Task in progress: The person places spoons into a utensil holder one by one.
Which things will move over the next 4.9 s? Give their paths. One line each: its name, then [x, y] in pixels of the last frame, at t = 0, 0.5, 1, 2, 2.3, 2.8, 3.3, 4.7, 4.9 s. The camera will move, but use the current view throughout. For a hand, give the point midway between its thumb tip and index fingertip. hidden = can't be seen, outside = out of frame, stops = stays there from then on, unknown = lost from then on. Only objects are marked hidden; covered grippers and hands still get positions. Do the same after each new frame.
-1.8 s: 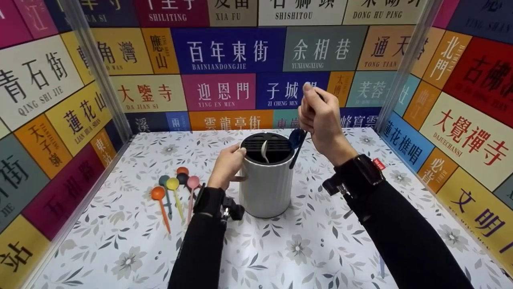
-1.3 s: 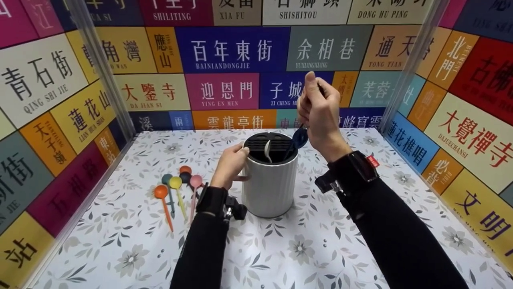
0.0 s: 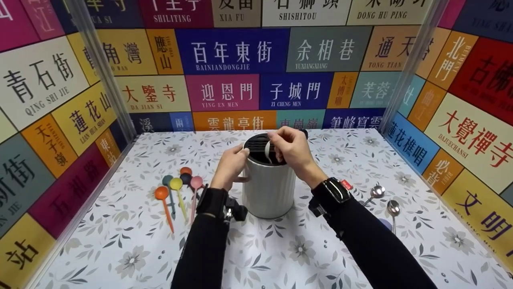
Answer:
lavender plastic spoon: [386, 226] [386, 226] [386, 226] [386, 226] [386, 226] [377, 246] [370, 237] [352, 214] [348, 211]
right hand: [275, 135] [280, 129] [303, 129] [355, 178] [367, 201] [381, 213] [383, 206] [361, 173] [357, 170]

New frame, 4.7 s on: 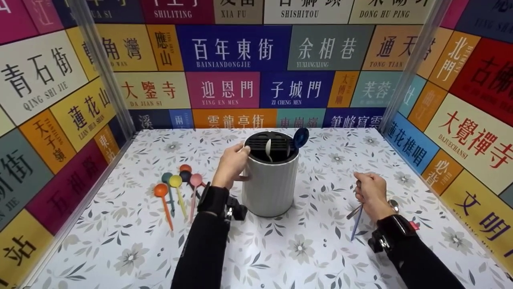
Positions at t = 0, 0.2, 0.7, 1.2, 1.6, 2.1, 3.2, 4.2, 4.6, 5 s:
lavender plastic spoon: [359, 214] [356, 211] [341, 201] [328, 181] [318, 166] [310, 149] [289, 149] [286, 153] stops
right hand: [361, 173] [357, 170] [342, 164] [330, 148] [322, 132] [319, 112] [289, 120] [284, 129] [293, 128] [315, 130]

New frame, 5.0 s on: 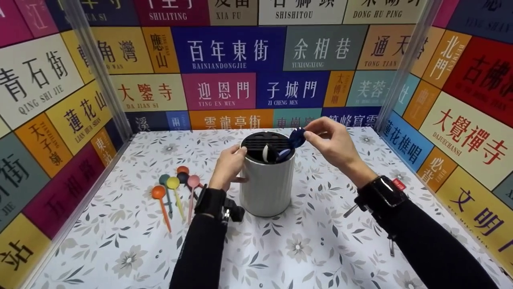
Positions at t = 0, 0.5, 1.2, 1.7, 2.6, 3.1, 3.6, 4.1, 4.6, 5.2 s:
silver metal spoon: [391, 243] [391, 243] [391, 243] [390, 225] [389, 217] [389, 214] [383, 208] [372, 200] [348, 183] [327, 164]
right hand: [311, 129] [343, 138] [374, 171] [388, 197] [388, 199] [377, 198] [370, 181] [361, 165] [351, 150] [332, 131]

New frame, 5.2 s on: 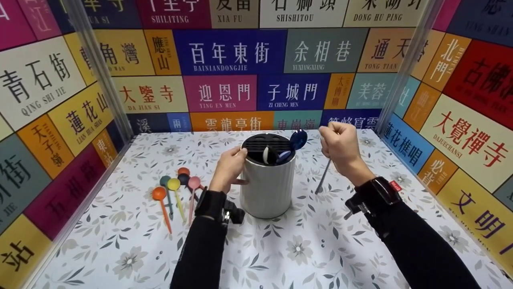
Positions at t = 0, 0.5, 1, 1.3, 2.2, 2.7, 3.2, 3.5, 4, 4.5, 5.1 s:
silver metal spoon: [328, 165] [322, 148] [312, 134] [305, 134] [288, 148] [285, 142] [281, 153] [281, 153] [281, 153] [281, 153] hidden
right hand: [333, 133] [332, 114] [330, 97] [323, 98] [293, 127] [289, 123] [295, 116] [303, 115] [332, 124] [359, 145] [363, 176]

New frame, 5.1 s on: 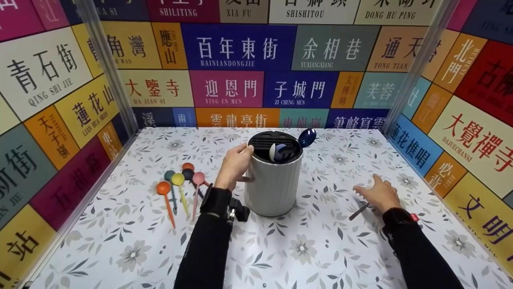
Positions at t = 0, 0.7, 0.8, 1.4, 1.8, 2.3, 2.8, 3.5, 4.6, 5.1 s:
silver metal spoon: [362, 208] [367, 195] [367, 194] [353, 199] [345, 191] [331, 185] [336, 186] [329, 164] [314, 135] [301, 144]
right hand: [370, 177] [372, 190] [372, 191] [357, 191] [347, 192] [332, 177] [329, 158] [330, 132] [326, 98] [305, 114]

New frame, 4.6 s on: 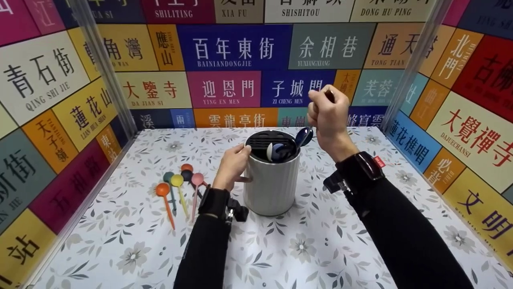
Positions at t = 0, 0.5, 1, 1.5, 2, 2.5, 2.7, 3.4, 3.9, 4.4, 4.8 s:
silver metal spoon: [309, 133] [297, 143] [294, 144] [287, 142] hidden hidden hidden hidden hidden hidden hidden
right hand: [321, 96] [301, 113] [293, 117] [302, 110] [329, 114] [313, 138] [304, 142] [298, 146] stops

